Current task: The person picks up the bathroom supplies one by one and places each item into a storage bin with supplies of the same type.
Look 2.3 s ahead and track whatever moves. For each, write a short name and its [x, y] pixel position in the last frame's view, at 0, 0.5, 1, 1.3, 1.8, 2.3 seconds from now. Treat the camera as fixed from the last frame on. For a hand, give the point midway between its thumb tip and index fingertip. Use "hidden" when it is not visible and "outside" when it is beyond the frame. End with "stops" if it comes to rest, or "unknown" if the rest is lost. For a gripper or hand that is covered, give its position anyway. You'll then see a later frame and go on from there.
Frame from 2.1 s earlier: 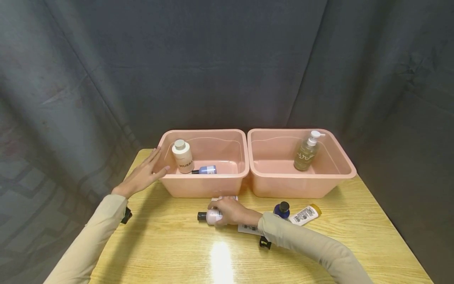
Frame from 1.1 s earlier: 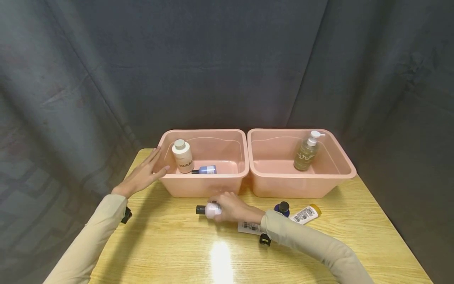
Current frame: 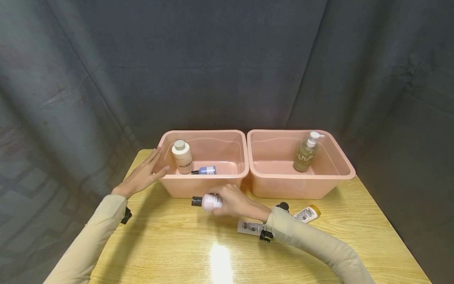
pale pink bottle with black cap: [208, 202] [207, 196] [207, 188] [208, 184] [210, 169] [211, 160]
right hand: [211, 206] [210, 199] [210, 191] [209, 187] [212, 171] [213, 160]

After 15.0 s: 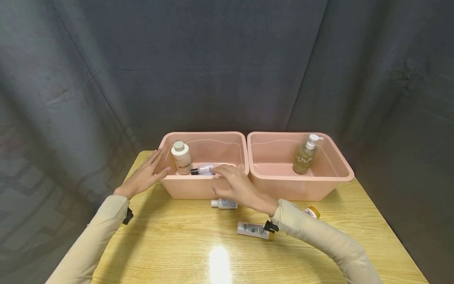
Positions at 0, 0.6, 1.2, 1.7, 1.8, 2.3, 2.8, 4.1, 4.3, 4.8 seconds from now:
right hand: [212, 180] [215, 189] [219, 197] [224, 200] [224, 201] [227, 202] [229, 205] stops

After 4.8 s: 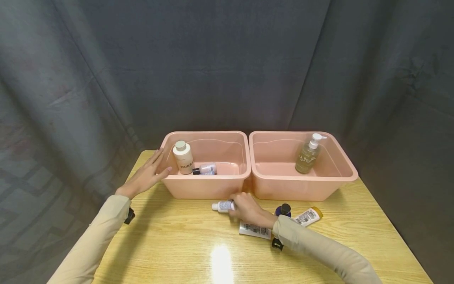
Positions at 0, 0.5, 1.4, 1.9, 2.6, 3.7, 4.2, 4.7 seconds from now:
small white bottle with blue label: [225, 207] [225, 205] [225, 202] [224, 200] [223, 198] [221, 190] [220, 185] [219, 181]
right hand: [231, 209] [230, 205] [227, 202] [226, 200] [225, 197] [224, 186] [224, 181] [224, 174]

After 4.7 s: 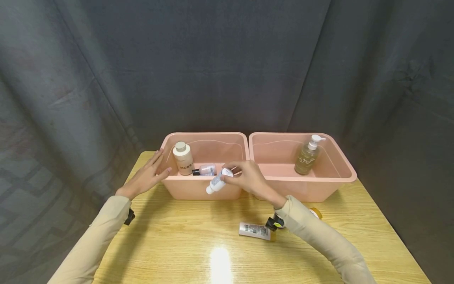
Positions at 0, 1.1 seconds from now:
right hand: [224, 175] [225, 165]

